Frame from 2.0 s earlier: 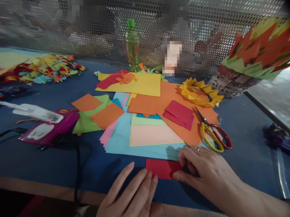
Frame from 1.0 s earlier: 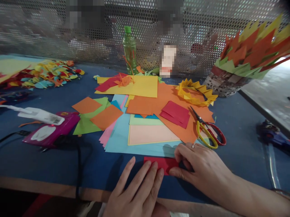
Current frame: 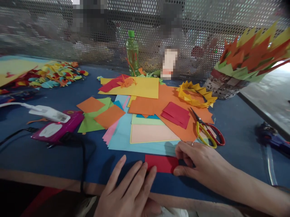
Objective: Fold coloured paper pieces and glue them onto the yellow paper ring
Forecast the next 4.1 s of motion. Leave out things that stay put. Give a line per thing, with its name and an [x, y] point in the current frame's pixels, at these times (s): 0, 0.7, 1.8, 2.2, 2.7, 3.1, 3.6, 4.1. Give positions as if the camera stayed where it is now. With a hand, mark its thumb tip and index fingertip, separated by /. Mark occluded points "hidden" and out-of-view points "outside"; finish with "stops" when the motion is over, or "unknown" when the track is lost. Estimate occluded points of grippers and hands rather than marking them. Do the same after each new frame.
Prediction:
red paper piece: [162, 164] [162, 165] [155, 173] [154, 172] [153, 173] [151, 177] [156, 181] [162, 171]
left hand: [159, 199]/[158, 171] [154, 204]/[153, 175] [136, 192]/[146, 187] [139, 184]/[146, 182] [139, 181]/[145, 179] [138, 183]/[146, 181] [143, 193]/[153, 191] [146, 201]/[159, 188]
right hand: [176, 170]/[180, 160] [175, 169]/[173, 161] [169, 163]/[166, 168] [166, 166]/[165, 169] [164, 168]/[164, 170] [163, 169]/[160, 168] [171, 195]/[162, 180] [172, 193]/[164, 182]

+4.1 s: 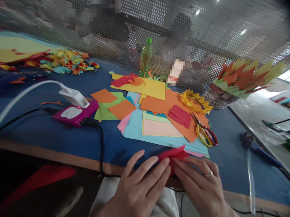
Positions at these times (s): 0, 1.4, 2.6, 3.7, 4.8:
red paper piece: [173, 157] [167, 153] [168, 154] [170, 155] [172, 155]
left hand: [161, 179]/[171, 169] [160, 174]/[164, 165] [165, 177]/[165, 165] [162, 175]/[164, 167] [165, 180]/[172, 171]
right hand: [182, 172]/[173, 167] [171, 164]/[174, 168] [173, 163]/[175, 159] [181, 165]/[179, 153] [186, 167]/[180, 164]

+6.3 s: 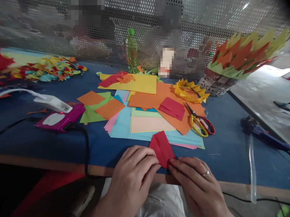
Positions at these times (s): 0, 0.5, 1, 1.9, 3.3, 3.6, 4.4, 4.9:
red paper piece: [162, 149] [164, 149] [164, 148] [162, 148] [163, 151] [164, 149] [167, 153] [166, 152]
left hand: [155, 162]/[160, 167] [159, 156]/[158, 161] [157, 156]/[157, 162] [154, 153]/[156, 142] [159, 177]/[166, 167] [158, 179]/[165, 167] [161, 182]/[163, 166] [160, 180]/[161, 168]
right hand: [184, 177]/[169, 168] [180, 176]/[168, 168] [180, 175]/[168, 167] [175, 174]/[164, 167] [186, 154]/[174, 146] [178, 160]/[170, 158] [172, 165]/[172, 167] [168, 159]/[172, 165]

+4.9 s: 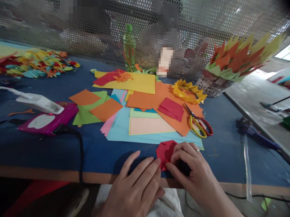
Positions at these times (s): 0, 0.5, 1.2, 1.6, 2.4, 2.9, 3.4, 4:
red paper piece: [167, 154] [166, 153] [167, 153] [167, 154] [169, 155] [170, 156] [171, 155] [164, 160]
left hand: [161, 185]/[162, 171] [165, 185]/[167, 171] [165, 183]/[166, 172] [164, 181]/[166, 172] [164, 181]/[167, 173] [164, 182]/[166, 174] [156, 180]/[167, 171] [153, 175]/[164, 172]
right hand: [169, 162]/[174, 168] [170, 161]/[174, 167] [170, 160]/[173, 156] [174, 160]/[175, 153] [183, 148]/[181, 140] [184, 150]/[173, 144] [182, 161]/[176, 158] [173, 176]/[167, 162]

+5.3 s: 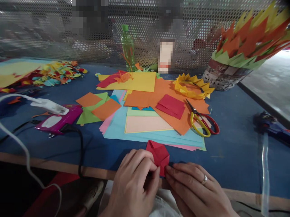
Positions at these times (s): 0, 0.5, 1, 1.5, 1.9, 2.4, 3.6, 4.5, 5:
left hand: [152, 165]/[155, 176] [154, 165]/[156, 176] [153, 165]/[157, 177] [153, 166]/[156, 177] [155, 164]/[154, 165] [154, 179]/[159, 173] [161, 200]/[158, 176] [166, 202]/[164, 179] [165, 200]/[165, 180]
right hand: [176, 182]/[166, 178] [175, 183]/[167, 179] [177, 185]/[168, 180] [173, 181]/[162, 176] [173, 179]/[162, 175] [173, 179]/[162, 177] [172, 183]/[163, 178] [169, 160]/[165, 166] [166, 158]/[166, 165]

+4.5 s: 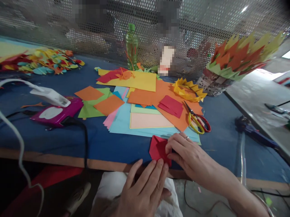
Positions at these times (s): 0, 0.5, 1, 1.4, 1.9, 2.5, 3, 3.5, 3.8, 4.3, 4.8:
left hand: [170, 188]/[168, 169] [169, 186]/[169, 169] [173, 188]/[171, 168] [175, 187]/[170, 167] [173, 180]/[170, 167] [171, 179]/[172, 166] [172, 179]/[172, 164] stops
right hand: [172, 152]/[169, 157] [170, 151]/[169, 157] [169, 151]/[169, 157] [169, 153]/[169, 156] [170, 152]/[169, 150] [170, 151]/[169, 154] [169, 151]/[169, 155] [169, 151]/[169, 156] [168, 152]/[169, 155] [168, 151]/[169, 155] [168, 153]/[171, 146]

